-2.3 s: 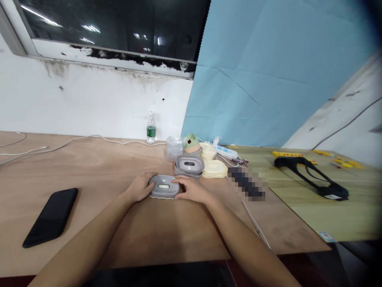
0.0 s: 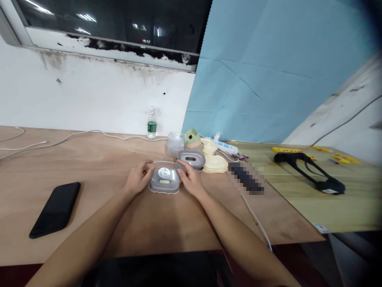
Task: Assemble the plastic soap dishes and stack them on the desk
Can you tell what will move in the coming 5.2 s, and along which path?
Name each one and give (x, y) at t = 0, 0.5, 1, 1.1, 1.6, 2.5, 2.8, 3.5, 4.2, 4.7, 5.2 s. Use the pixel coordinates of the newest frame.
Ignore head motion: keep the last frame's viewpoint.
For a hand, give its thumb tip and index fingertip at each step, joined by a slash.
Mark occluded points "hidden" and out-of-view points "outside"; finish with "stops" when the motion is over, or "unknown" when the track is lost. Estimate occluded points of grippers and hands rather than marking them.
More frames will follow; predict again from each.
gray soap dish with cream base: (165, 183) (164, 184) (164, 184) (164, 183) (164, 182) (159, 180) (159, 180) (159, 179) (155, 172) (138, 154) (127, 147)
clear plastic lid: (165, 172) (164, 177) (164, 177) (163, 176) (163, 175) (158, 173) (159, 173) (159, 173) (153, 166) (137, 150) (126, 143)
left hand: (153, 168)/(153, 163) (154, 170)/(155, 169) (155, 170)/(155, 169) (154, 169)/(153, 168) (157, 171)/(155, 168) (150, 164)/(150, 165) (151, 165)/(151, 166) (152, 167)/(151, 166) (164, 183)/(163, 169) (142, 163)/(141, 152) (131, 152)/(124, 144)
right hand: (179, 170)/(177, 162) (175, 173)/(172, 169) (175, 174)/(172, 171) (174, 174)/(172, 171) (174, 174)/(172, 171) (168, 186)/(168, 174) (169, 185)/(169, 172) (170, 184)/(170, 174) (168, 183)/(168, 181) (168, 184)/(167, 180) (174, 176)/(172, 176)

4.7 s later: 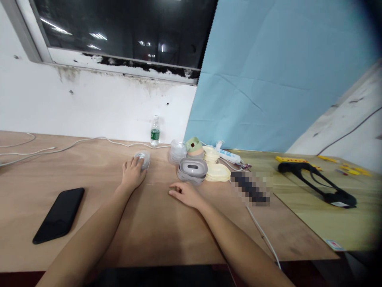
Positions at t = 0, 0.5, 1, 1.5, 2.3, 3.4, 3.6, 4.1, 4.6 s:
gray soap dish with cream base: (142, 161) (131, 154) (130, 151) stops
clear plastic lid: (141, 157) (131, 150) (130, 148) stops
cream soap dish base: (218, 171) (218, 171) (218, 171) (218, 170) (171, 181) (167, 187) (166, 187) stops
gray slotted soap dish body: (193, 167) (193, 167) (193, 167) (193, 167) (193, 167) (190, 167) (191, 163) (177, 172) (170, 169)
left hand: (145, 169)/(144, 159) (134, 159)/(128, 151) (139, 162)/(133, 153) (151, 173)/(145, 160) (162, 185)/(165, 173) (157, 189)/(166, 177) (160, 185)/(164, 172) (161, 181)/(164, 172) (154, 175)/(154, 164)
right hand: (170, 192)/(170, 188) (177, 184)/(174, 184) (236, 168)/(236, 170) (231, 171)/(231, 175) (187, 175)/(185, 174) (191, 172)/(189, 173) (189, 173)/(187, 173) (175, 184)/(173, 184) (185, 177)/(188, 163)

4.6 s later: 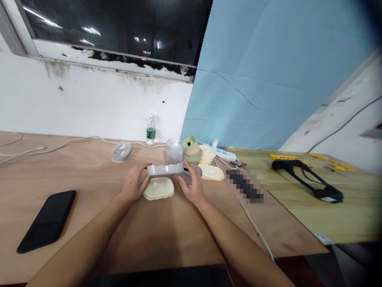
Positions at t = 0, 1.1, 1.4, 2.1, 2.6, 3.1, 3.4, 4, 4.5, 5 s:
cream soap dish base: (159, 188) (158, 198) (158, 198) (159, 198) (159, 198) (159, 198) hidden hidden hidden hidden
gray slotted soap dish body: (165, 169) (159, 187) stops
clear plastic lid: (174, 144) (174, 144) (174, 144) (174, 144) (172, 146) (164, 162) (159, 176) (159, 175) (157, 182) (157, 180)
left hand: (149, 175)/(150, 165) (150, 178)/(146, 184) (151, 177)/(146, 184) (151, 176)/(148, 182) (150, 177)/(149, 180) (151, 175)/(147, 162) (150, 175)/(148, 164) (150, 173)/(150, 168) (151, 174)/(150, 174) (153, 177)/(153, 173)
right hand: (181, 177)/(184, 163) (169, 194)/(168, 184) (169, 197)/(170, 188) (182, 160)/(180, 160) (179, 150)/(175, 147) (172, 177)/(173, 175) (177, 182)/(175, 174) (166, 188)/(172, 169) (164, 191)/(168, 173) (165, 190)/(169, 173)

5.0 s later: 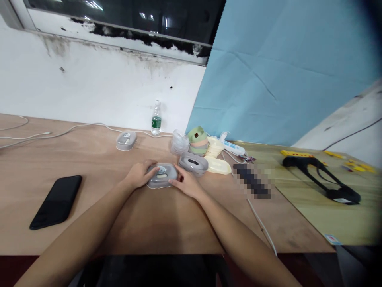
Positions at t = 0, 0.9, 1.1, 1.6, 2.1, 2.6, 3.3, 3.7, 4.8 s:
gray soap dish with cream base: (126, 142) (126, 142) (126, 142) (125, 139) (117, 140) stops
clear plastic lid: (126, 138) (126, 138) (126, 138) (125, 136) (118, 136) stops
gray slotted soap dish body: (161, 177) (152, 155) (149, 154) (142, 145) (136, 142) stops
clear plastic lid: (162, 171) (152, 151) (149, 150) (142, 141) (136, 138) stops
cream soap dish base: (218, 165) (218, 165) (218, 165) (218, 165) (218, 165) (218, 165) (219, 165) (217, 165) (184, 169)
left hand: (158, 168)/(157, 163) (154, 163)/(144, 149) (149, 157)/(143, 146) (144, 149)/(138, 142) (139, 146)/(132, 140) (143, 146)/(130, 134) (160, 173)/(155, 154) (167, 187)/(164, 165) (168, 192)/(168, 166)
right hand: (169, 181)/(173, 164) (172, 177)/(174, 165) (171, 178)/(172, 170) (171, 180)/(170, 174) (176, 175)/(174, 166) (230, 156)/(240, 154) (229, 164)/(228, 165) (228, 165)/(226, 167) (202, 163)/(202, 160)

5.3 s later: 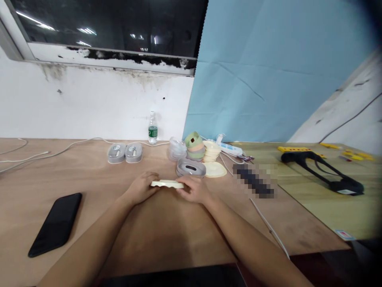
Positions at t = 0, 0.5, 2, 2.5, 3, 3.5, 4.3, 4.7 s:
cream soap dish base: (167, 184) (170, 192) (166, 193) (166, 193) (168, 197) (168, 198) (161, 203) (160, 205)
gray slotted soap dish body: (191, 167) (188, 168) (163, 173) (166, 187) stops
left hand: (160, 190)/(161, 181) (166, 206)/(168, 183) (150, 176)/(147, 167) (154, 178)/(153, 175) (159, 183)/(159, 178) (158, 185)/(160, 179) stops
right hand: (179, 189)/(176, 181) (185, 174)/(186, 169) (181, 180)/(179, 165) (177, 177)/(173, 173) (178, 179)/(172, 175) (177, 181)/(172, 176) (177, 147)/(176, 143) (177, 149)/(180, 148)

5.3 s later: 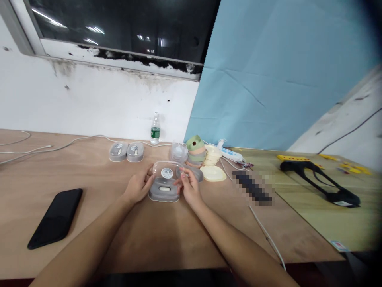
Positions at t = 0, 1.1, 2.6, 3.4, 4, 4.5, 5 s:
gray slotted soap dish body: (164, 191) (164, 189) (163, 190) (123, 154) (116, 148) stops
clear plastic lid: (167, 174) (164, 181) (163, 183) (123, 149) (116, 144) stops
left hand: (154, 175)/(154, 164) (155, 177)/(156, 175) (155, 177)/(154, 184) (118, 155)/(111, 153) (108, 146)/(105, 148) (108, 146)/(105, 148) (124, 162)/(122, 162)
right hand: (182, 173)/(180, 169) (172, 187)/(172, 177) (171, 205)/(171, 174) (171, 188)/(176, 166) (175, 184)/(175, 170) (186, 173)/(185, 169) (201, 166)/(200, 164)

